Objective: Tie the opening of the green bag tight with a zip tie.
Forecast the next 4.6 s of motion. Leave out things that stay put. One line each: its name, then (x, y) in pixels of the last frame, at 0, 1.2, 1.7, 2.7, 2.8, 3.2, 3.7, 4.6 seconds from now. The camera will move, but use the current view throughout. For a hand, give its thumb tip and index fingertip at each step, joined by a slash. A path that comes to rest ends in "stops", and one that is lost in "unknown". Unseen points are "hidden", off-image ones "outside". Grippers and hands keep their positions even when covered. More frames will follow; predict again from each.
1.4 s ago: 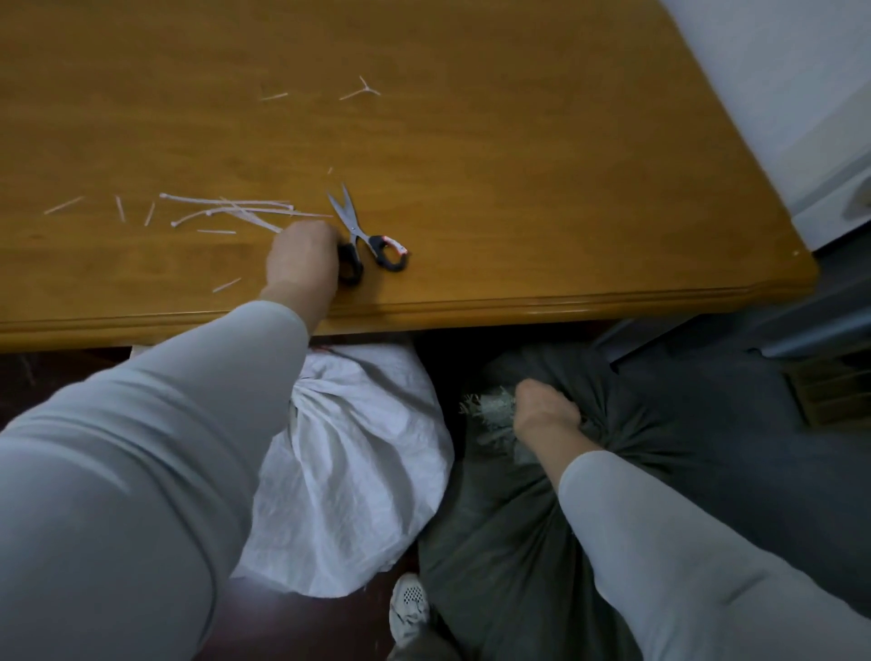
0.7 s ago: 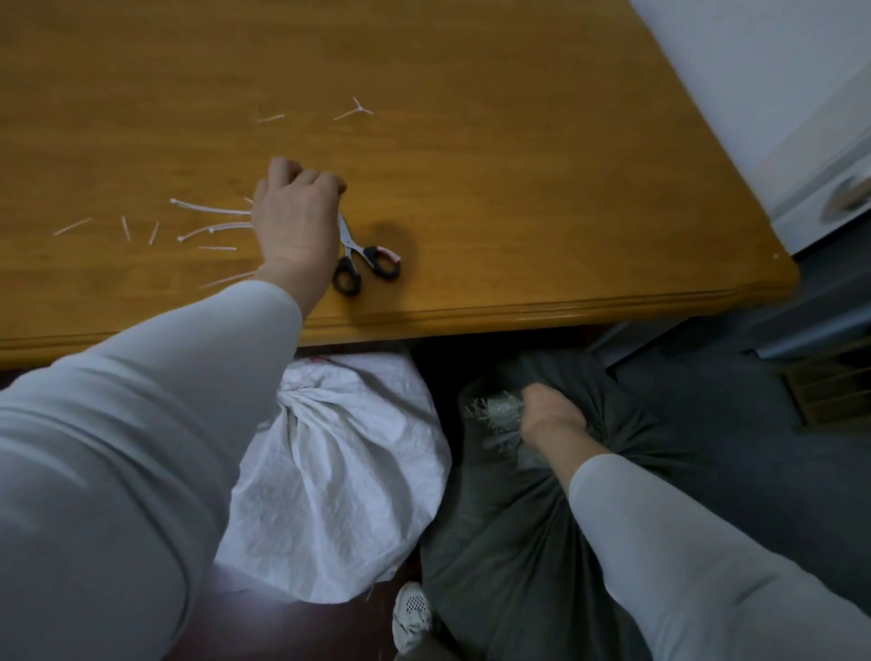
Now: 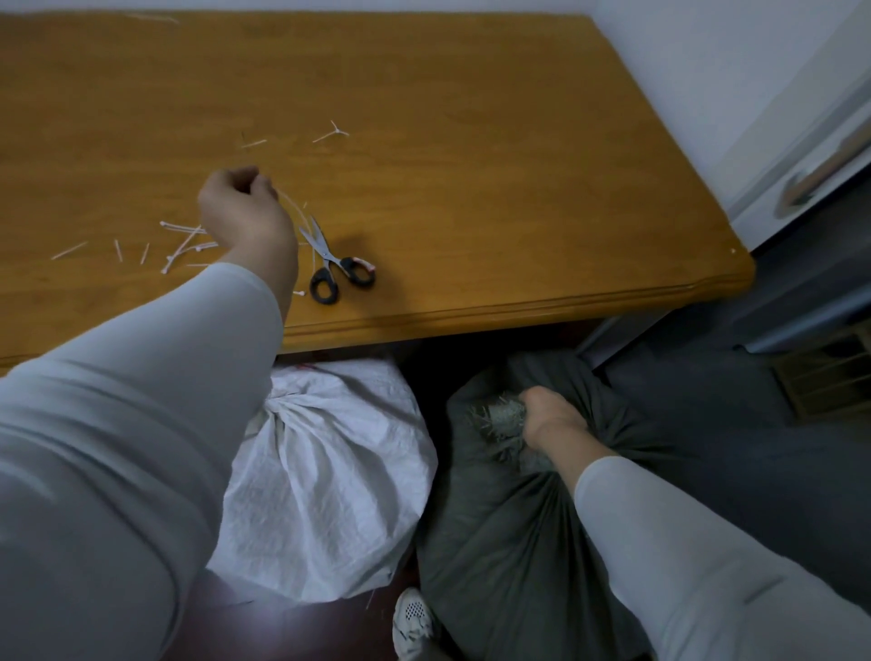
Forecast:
green woven bag: (517, 518) (641, 533) (630, 524) (627, 518) stops
white zip tie: (299, 215) hidden hidden hidden hidden (608, 451) (618, 460) (628, 466)
left hand: (252, 174)/(257, 165) (611, 445)/(612, 440) (684, 466)/(631, 428) (640, 415)/(592, 431) (643, 416)/(596, 432) (614, 438)/(610, 448) (627, 418)/(630, 439) (621, 474)/(624, 475)
right hand: (534, 422)/(522, 405) (666, 441)/(669, 403) (625, 389)/(628, 386) (640, 445)/(633, 443) (642, 459)/(639, 457) (632, 450)/(630, 444) (636, 451)/(614, 442) (638, 453)/(635, 455)

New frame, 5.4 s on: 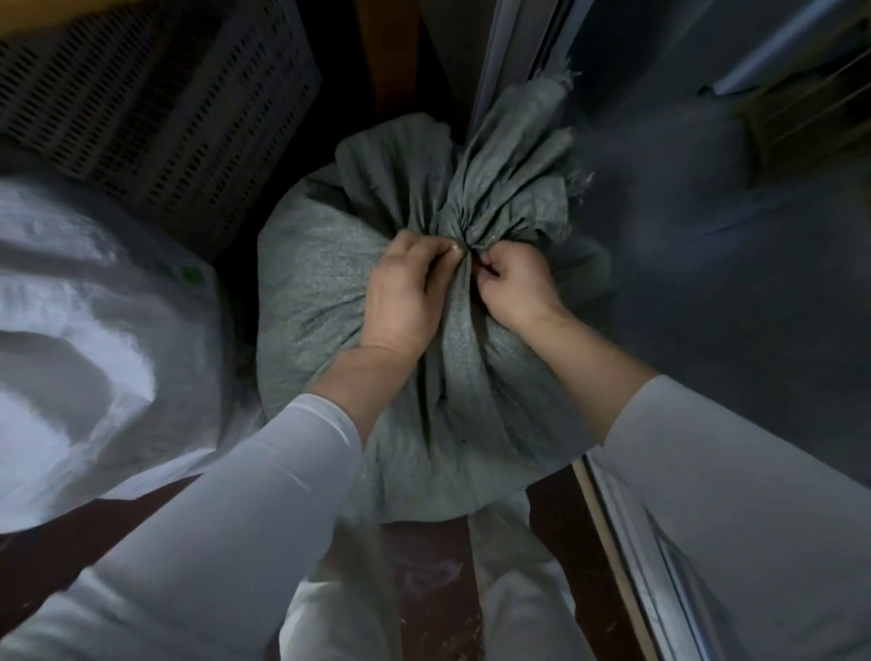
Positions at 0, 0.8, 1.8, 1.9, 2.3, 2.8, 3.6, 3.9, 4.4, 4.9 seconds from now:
green woven bag: (438, 341) (425, 337) (424, 322) (427, 323) (426, 322) (427, 317) (430, 322) stops
white zip tie: (465, 248) (410, 254) (411, 228) (416, 225) (426, 235) (433, 241) (434, 233) (433, 235) (428, 233) (428, 227)
left hand: (455, 247)/(448, 249) (410, 256)/(406, 260) (408, 228)/(406, 233) (414, 226)/(410, 228) (429, 228)/(425, 225) (427, 242)/(428, 231) (431, 231)/(426, 230) (433, 234)/(428, 231) (427, 243)/(426, 247) (425, 222)/(420, 221)
right hand: (473, 263)/(473, 272) (414, 247)/(416, 255) (419, 230)/(419, 234) (423, 228)/(424, 231) (427, 236)/(432, 236) (436, 238)/(436, 242) (440, 239)/(435, 237) (436, 238)/(433, 236) (431, 236)/(429, 230) (439, 235)/(440, 234)

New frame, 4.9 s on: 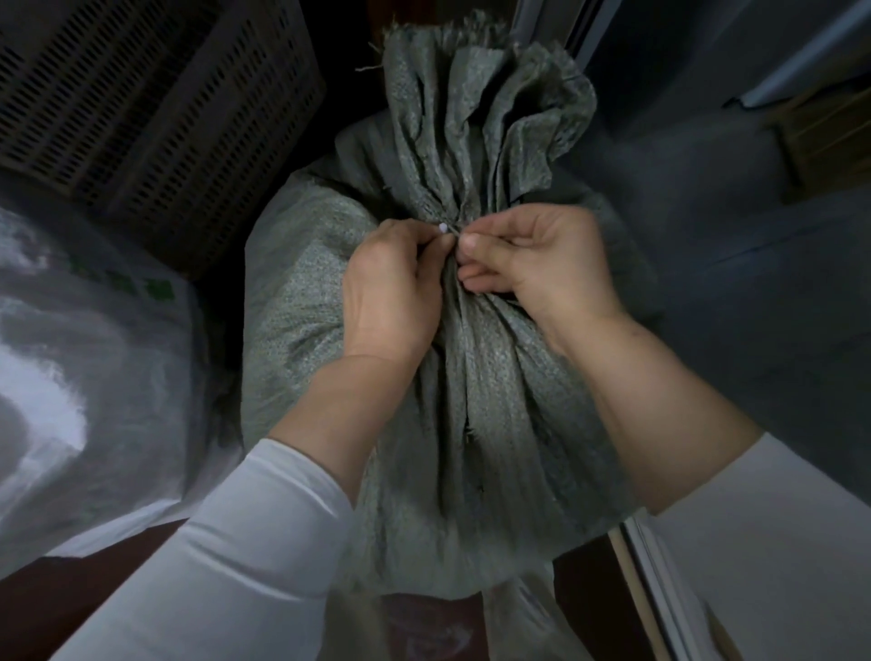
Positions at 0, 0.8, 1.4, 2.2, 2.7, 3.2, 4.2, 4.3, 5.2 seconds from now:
green woven bag: (452, 354) (452, 358) (452, 359) (450, 361) (453, 361) (457, 367) (445, 385) (443, 383) (438, 389)
white zip tie: (446, 229) (450, 237) (452, 242) (454, 240) (448, 252) (466, 273) (442, 276) (437, 272) (405, 281)
left hand: (442, 222)/(435, 222) (448, 240)/(439, 242) (444, 251)/(446, 255) (451, 217)/(445, 233) (434, 224)/(435, 247) (457, 242)/(449, 258) (443, 265)/(408, 280) (444, 263)/(409, 287) (411, 283)/(393, 301)
right hand: (461, 239)/(463, 236) (461, 239)/(458, 242) (459, 243)/(455, 244) (466, 238)/(472, 224) (437, 260)/(442, 235) (471, 279)/(473, 274) (437, 283)/(434, 264) (435, 282)/(428, 258) (404, 292)/(410, 282)

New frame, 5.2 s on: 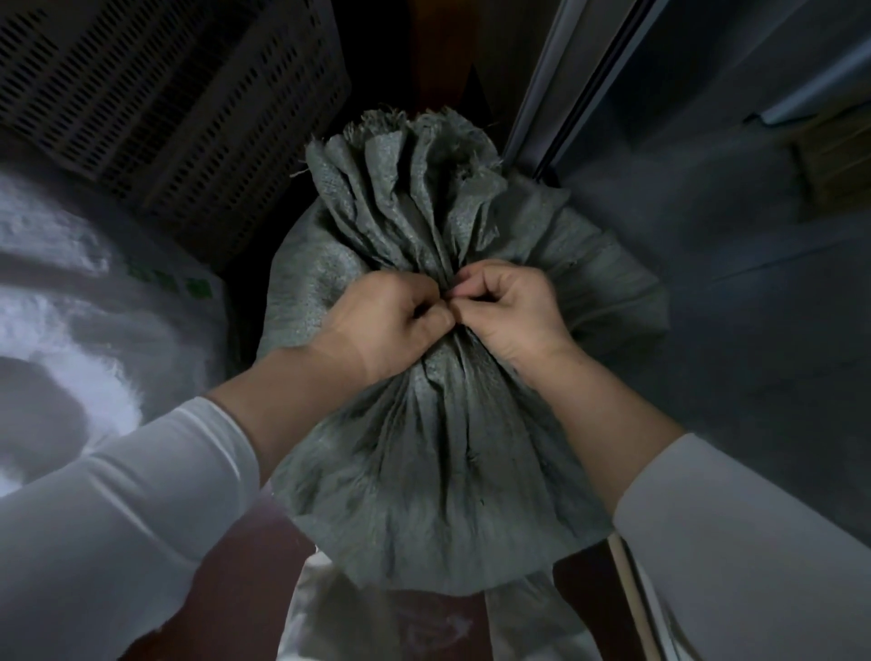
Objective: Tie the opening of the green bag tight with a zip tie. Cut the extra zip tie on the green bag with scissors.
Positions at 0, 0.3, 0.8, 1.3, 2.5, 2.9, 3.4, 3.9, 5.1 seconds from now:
green woven bag: (449, 388) (443, 382) (447, 378) (451, 373) (452, 372) (453, 370) (436, 368) stops
white zip tie: (448, 300) (443, 276) (458, 272) (477, 277) (461, 290) (472, 281) stops
left hand: (457, 305)/(434, 317) (442, 262)/(436, 297) (458, 263)/(423, 311) (466, 264)/(457, 276) (477, 285)/(445, 272) (457, 281)/(436, 270) (316, 251)/(312, 237) unknown
right hand: (442, 307)/(452, 301) (429, 302)/(438, 281) (464, 264)/(458, 271) (486, 259)/(501, 268) (455, 293)/(470, 289) (506, 266)/(503, 266) (491, 135)/(446, 187) unknown

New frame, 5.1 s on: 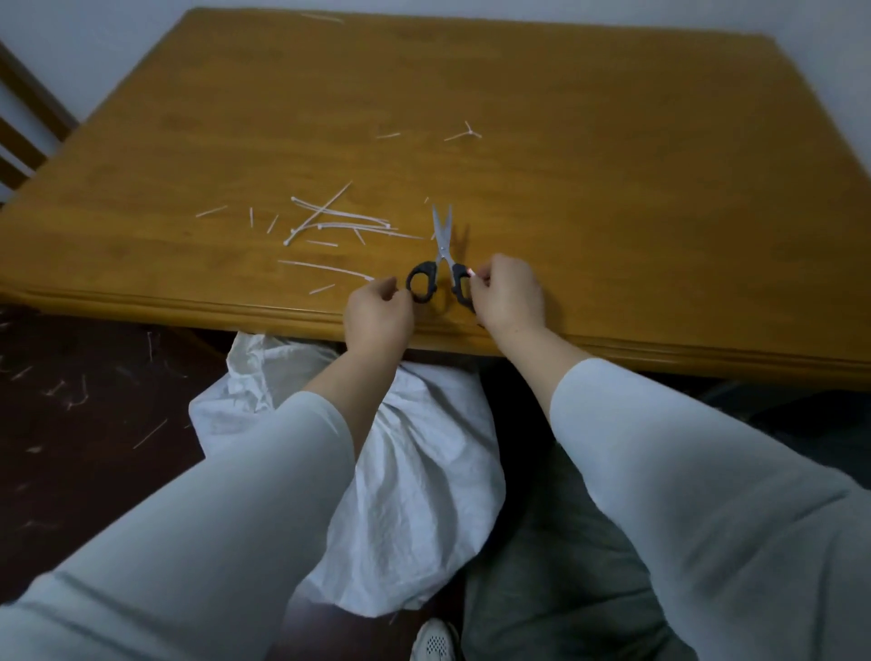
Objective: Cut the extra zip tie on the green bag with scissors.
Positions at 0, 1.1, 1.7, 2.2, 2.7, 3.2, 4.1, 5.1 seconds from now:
black-handled scissors: (444, 259) outside outside (827, 660) (819, 640) (801, 637) (838, 535) (433, 269)
left hand: (401, 287)/(390, 274) (760, 556)/(785, 575) (768, 545)/(753, 535) (725, 546)/(750, 567) (731, 554)/(750, 569) (733, 565)/(755, 574) (691, 466)/(711, 475) (347, 269)/(367, 252)
right hand: (477, 269)/(479, 285) outside outside outside (812, 634)/outside (790, 655)/outside (813, 570)/outside (439, 284)/(460, 281)

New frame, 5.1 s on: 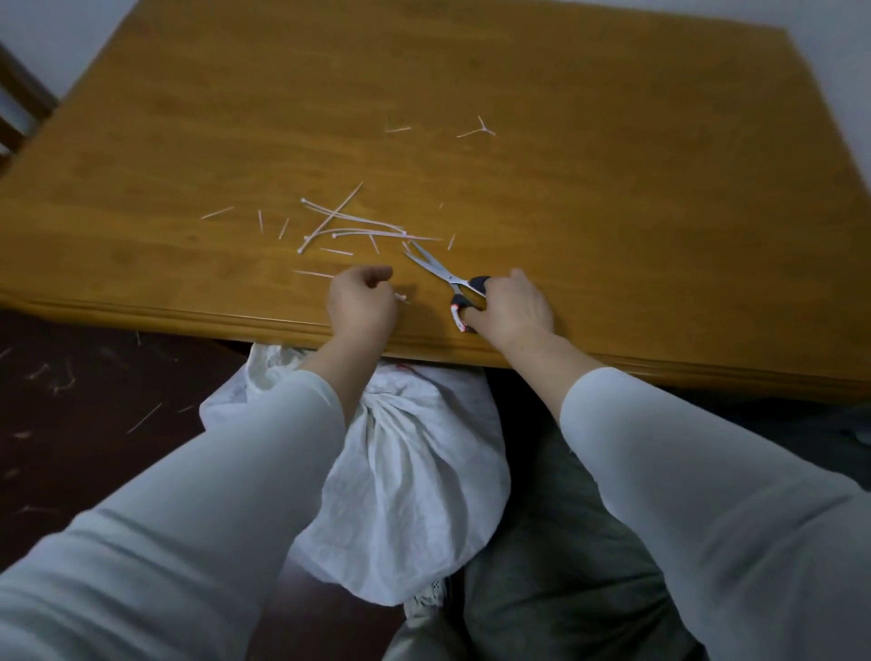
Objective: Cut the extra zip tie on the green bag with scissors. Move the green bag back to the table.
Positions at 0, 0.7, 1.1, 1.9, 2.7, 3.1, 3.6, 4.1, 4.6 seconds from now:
green woven bag: (572, 559) (572, 559) (572, 559) (597, 551) (604, 553) (621, 580) outside outside hidden
left hand: (372, 288)/(389, 268) (660, 482)/(681, 491) (682, 535)/(689, 534) (669, 558)/(594, 502) (614, 576)/(584, 536) (604, 606)/(599, 603) outside unknown
right hand: (461, 301)/(480, 294) (731, 553)/(724, 536) (743, 545)/(746, 541) (738, 556)/(729, 549) (743, 566)/(736, 556) (810, 639)/(809, 635) outside unknown

